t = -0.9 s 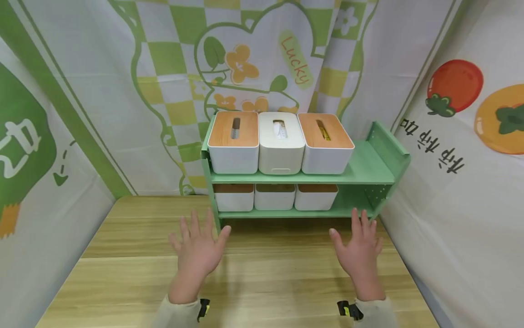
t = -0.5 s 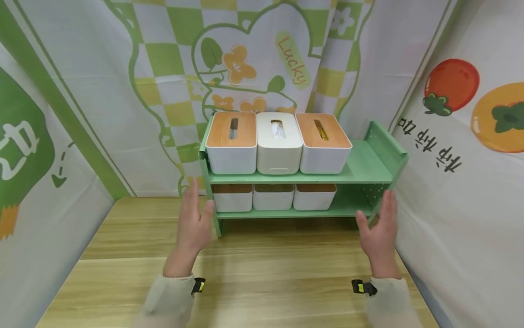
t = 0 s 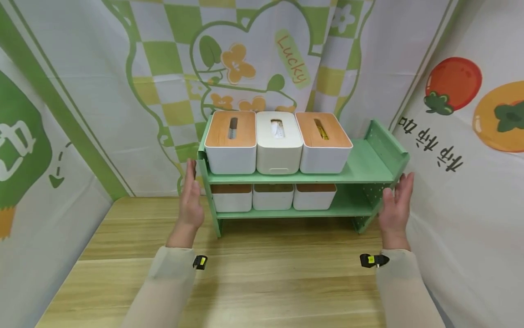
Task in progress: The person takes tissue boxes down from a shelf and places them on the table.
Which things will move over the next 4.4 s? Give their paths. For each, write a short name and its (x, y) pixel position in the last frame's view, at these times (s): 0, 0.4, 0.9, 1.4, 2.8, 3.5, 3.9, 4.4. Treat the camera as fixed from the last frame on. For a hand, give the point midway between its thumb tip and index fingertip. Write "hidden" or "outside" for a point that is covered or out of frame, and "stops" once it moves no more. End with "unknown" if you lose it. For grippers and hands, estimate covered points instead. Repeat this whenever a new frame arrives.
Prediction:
green two-tier shelf: (300, 179) (299, 179) (299, 179) (297, 180) (277, 182) (262, 182) (257, 181) (249, 182)
white tissue box with wooden lid and yellow pack inside: (324, 142) (324, 142) (324, 142) (322, 142) (303, 144) (289, 143) (284, 142) (277, 144)
left hand: (188, 169) (195, 168) (197, 170) (195, 169) (173, 174) (157, 179) (150, 181) (141, 183)
right hand: (389, 179) (383, 172) (385, 174) (384, 175) (368, 177) (356, 175) (350, 177) (344, 176)

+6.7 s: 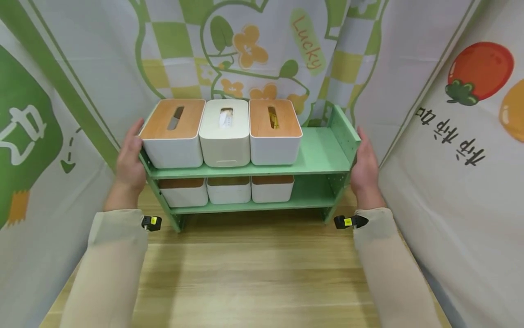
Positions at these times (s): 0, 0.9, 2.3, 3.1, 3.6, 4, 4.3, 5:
right hand: (352, 132) (346, 132) (349, 130) (294, 129) (272, 136) (274, 141) (273, 142) (278, 146)

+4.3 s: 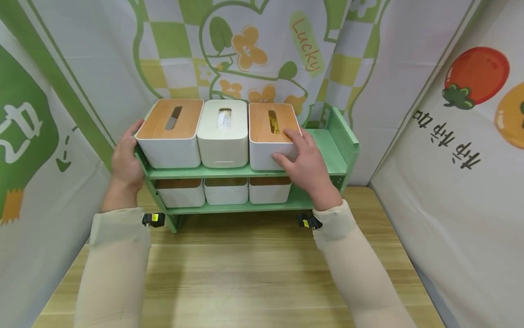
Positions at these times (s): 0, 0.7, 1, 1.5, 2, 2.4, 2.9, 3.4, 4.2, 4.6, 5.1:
white tissue box with wooden lid and yellow pack inside: (274, 135) (277, 139) (279, 141) (279, 143) (279, 147) (279, 147) (279, 149) (280, 151) (280, 155) stops
right hand: (272, 143) (277, 148) (278, 149) (279, 151) (281, 155) (281, 157) (282, 160) (301, 150) (295, 155) (295, 160) (292, 161)

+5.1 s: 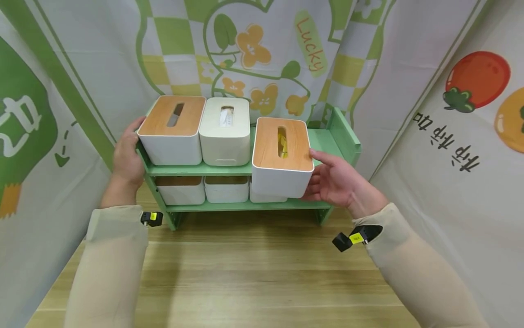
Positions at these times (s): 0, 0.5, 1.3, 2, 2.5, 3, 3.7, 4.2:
white tissue box with wooden lid and yellow pack inside: (282, 157) (284, 158) (286, 165) (282, 179) (278, 195) (278, 206) (277, 217) (275, 232)
right hand: (295, 161) (293, 161) (297, 169) (293, 184) (289, 198) (289, 207) (287, 218) (284, 236)

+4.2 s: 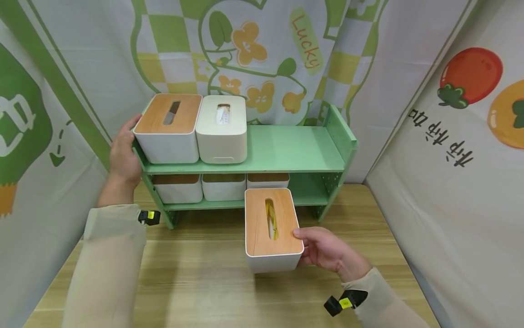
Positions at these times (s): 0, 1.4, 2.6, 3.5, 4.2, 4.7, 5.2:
white tissue box with wooden lid and yellow pack inside: (273, 229) (273, 249) (274, 248) (285, 247) (300, 247) (304, 248) (317, 247)
right hand: (282, 233) (279, 252) (278, 241) (268, 261) (276, 256) (280, 256) (294, 256)

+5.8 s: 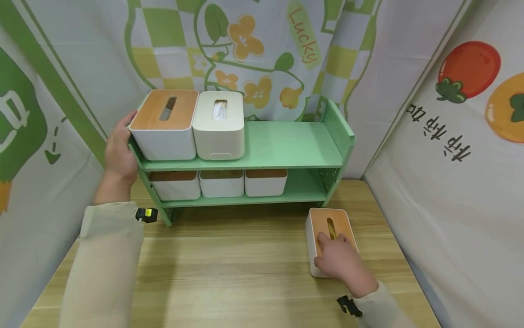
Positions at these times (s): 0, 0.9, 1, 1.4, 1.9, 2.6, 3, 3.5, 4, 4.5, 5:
white tissue box with wooden lid and yellow pack inside: (331, 241) (368, 233) (371, 232) (378, 229) (380, 227) (381, 225) (383, 225) stops
right hand: (311, 250) (349, 239) (352, 238) (358, 233) (362, 231) (362, 229) (363, 229) (364, 231) (365, 232) (364, 232) (363, 226)

